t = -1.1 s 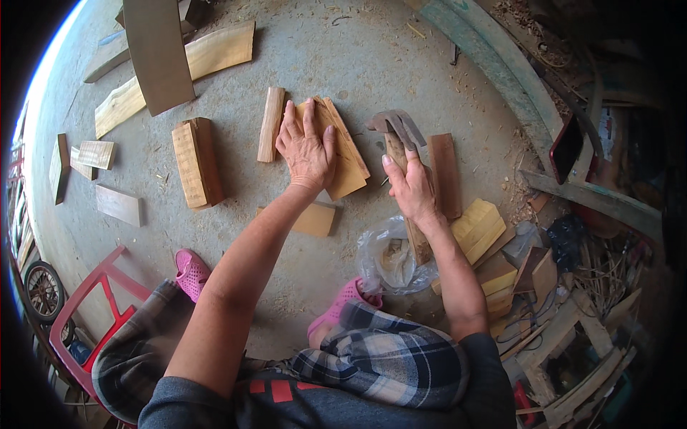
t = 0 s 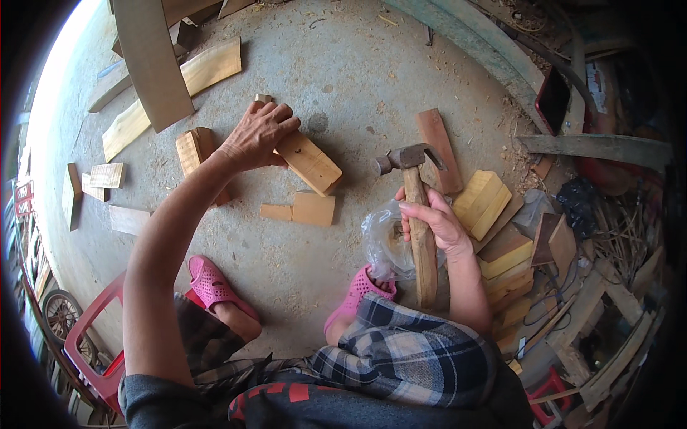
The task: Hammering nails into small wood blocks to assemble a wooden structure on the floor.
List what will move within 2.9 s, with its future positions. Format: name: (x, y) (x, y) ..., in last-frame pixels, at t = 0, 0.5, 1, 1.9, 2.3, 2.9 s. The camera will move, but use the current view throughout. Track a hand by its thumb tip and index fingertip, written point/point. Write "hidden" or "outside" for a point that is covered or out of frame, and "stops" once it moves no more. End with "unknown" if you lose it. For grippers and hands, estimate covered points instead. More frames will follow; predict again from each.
claw hammer with wooden handle: (419, 214) (429, 205) (394, 172) (409, 216) (410, 229) (420, 237)
nailed wooden block assembly: (305, 161) (338, 129) (345, 133) (349, 137) (345, 150) (347, 148)
left hand: (283, 162)/(295, 123) (354, 165)/(321, 149) (364, 179)/(330, 150) (363, 97)/(340, 81) (339, 108)/(338, 100) (326, 110)/(320, 99)
right hand: (403, 206)/(401, 195) (412, 182)/(404, 170) (370, 126)/(370, 128) (392, 183)/(395, 176) (391, 203)/(393, 189) (404, 212)/(407, 199)

